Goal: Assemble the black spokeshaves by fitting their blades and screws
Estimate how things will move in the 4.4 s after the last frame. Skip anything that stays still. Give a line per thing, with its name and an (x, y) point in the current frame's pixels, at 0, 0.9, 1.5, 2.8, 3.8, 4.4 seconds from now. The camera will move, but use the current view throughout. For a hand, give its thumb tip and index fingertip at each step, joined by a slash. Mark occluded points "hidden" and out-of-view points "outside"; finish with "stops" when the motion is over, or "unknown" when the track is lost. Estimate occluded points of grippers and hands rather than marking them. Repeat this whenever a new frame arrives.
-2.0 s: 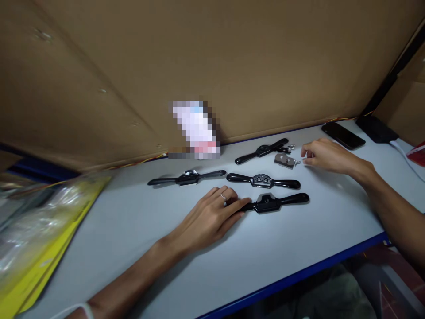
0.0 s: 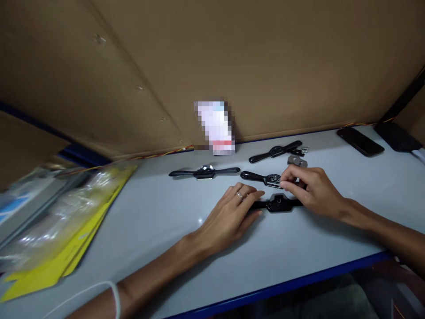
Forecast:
silver wing screw: (280, 184) (274, 197) (274, 197) (275, 198) (277, 198) (278, 199)
left hand: (260, 209)/(265, 195) (255, 206)/(266, 202) stops
right hand: (281, 183)/(285, 188) (277, 195)/(278, 202) (277, 198)/(278, 202) (279, 196)/(282, 208) (277, 195)/(286, 207) (274, 188)/(272, 197)

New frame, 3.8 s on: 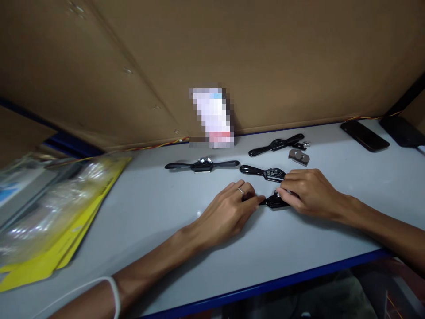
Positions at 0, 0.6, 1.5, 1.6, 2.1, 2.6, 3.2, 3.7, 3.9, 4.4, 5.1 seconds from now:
right hand: (277, 190)/(286, 202) (274, 183)/(272, 191) (279, 179)/(279, 189) (280, 178)/(281, 188) (278, 182)/(280, 192) (278, 182)/(279, 192) (282, 201)/(283, 210) (287, 193)/(277, 198) (282, 198)/(276, 196) (285, 213)/(279, 198) (285, 209)/(283, 204)

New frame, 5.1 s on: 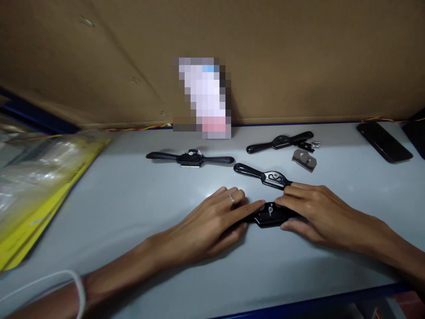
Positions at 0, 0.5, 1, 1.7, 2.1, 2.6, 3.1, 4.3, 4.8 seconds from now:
black spokeshave: (271, 215) (271, 218) (269, 222) (229, 190) (226, 172) (229, 169) stops
black spokeshave: (274, 180) (274, 180) (274, 180) (304, 180) (306, 203) (291, 210) (286, 209) stops
silver wing screw: (270, 210) (272, 211) (271, 214) (231, 183) (227, 165) stops
slotted steel blade: (309, 162) (309, 162) (309, 162) (309, 162) (309, 162) (307, 162) (286, 195) (283, 206) (283, 205)
slotted steel blade: (300, 157) (300, 157) (300, 157) (300, 157) (300, 157) (300, 157) (300, 157) (300, 157) (302, 167)
left hand: (242, 217)/(265, 204) (247, 217)/(263, 210) (246, 216)/(261, 211) (211, 184)/(222, 184) (207, 174)/(215, 171) (253, 221)/(263, 205) (244, 209)/(259, 200) (244, 211)/(253, 205) (245, 213)/(253, 204)
right hand: (282, 223)/(280, 215) (272, 216)/(274, 215) (266, 216)/(277, 222) (335, 179)/(319, 183) (322, 194)/(324, 205) (305, 168)/(313, 165) (290, 191)/(288, 193) (286, 193)/(287, 200) (307, 166)/(301, 171)

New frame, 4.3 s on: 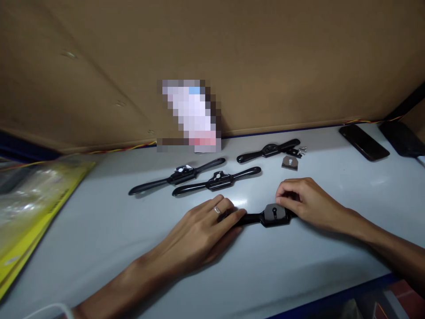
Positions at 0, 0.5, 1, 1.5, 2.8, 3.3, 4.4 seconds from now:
slotted steel blade: (290, 163) (290, 174) (289, 183) stops
silver wing screw: (301, 151) (301, 151) (303, 155) hidden (303, 171) (295, 174) hidden
silver wing screw: (304, 150) (304, 150) (307, 155) hidden (308, 171) hidden hidden
right hand: (277, 199)/(279, 207) (295, 171)/(291, 176) (309, 159)/(295, 153) (299, 172)/(296, 177) (307, 172)/(300, 175) (295, 176)/(298, 179) (303, 168)/(301, 171)

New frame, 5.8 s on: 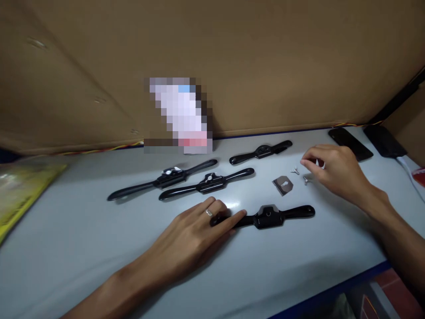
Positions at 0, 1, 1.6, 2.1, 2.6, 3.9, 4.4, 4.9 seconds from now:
black spokeshave: (268, 217) (270, 218) (266, 219) (265, 220) (265, 222) (264, 222) stops
silver wing screw: (295, 172) (286, 168) (261, 211) (258, 212) (258, 213) (257, 215) (262, 214) (257, 219)
left hand: (230, 224)/(246, 212) (238, 226)/(253, 209) (232, 222)/(245, 213) (233, 223)/(245, 213) (231, 225)/(247, 215) stops
right hand: (304, 161)/(303, 169) (288, 172)/(283, 170) (264, 209)/(262, 218) (262, 209)/(262, 215) (263, 211)/(263, 220) (263, 209)/(264, 218) (265, 214)/(273, 224) (262, 216)/(266, 225)

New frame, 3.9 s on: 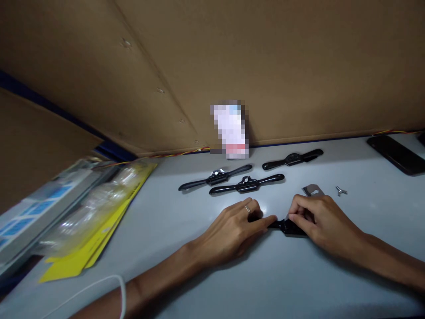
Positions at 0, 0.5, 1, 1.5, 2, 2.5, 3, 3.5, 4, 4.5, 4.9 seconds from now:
black spokeshave: (294, 228) (292, 227) (291, 228) (296, 226) (286, 225) (282, 227) stops
black cap iron: (294, 228) (294, 228) (294, 228) (294, 228) (288, 222) (282, 223) stops
left hand: (263, 226)/(277, 218) (262, 224)/(276, 219) (262, 225)/(277, 218) (262, 226)/(276, 219) (268, 234)/(275, 216) (267, 230)/(271, 220) (266, 230)/(271, 221) (267, 229)/(276, 213) (267, 229)/(270, 218) (263, 227)/(268, 223) (264, 226)/(268, 223)
right hand: (293, 215)/(294, 224) (296, 219)/(302, 231) (292, 221)/(296, 231) (297, 202)/(305, 216) (305, 222)/(293, 224) (303, 224)/(297, 227) (305, 223)/(293, 225) (300, 227)/(289, 233) (298, 222)/(290, 226) (298, 220)/(286, 222) (300, 217)/(292, 225)

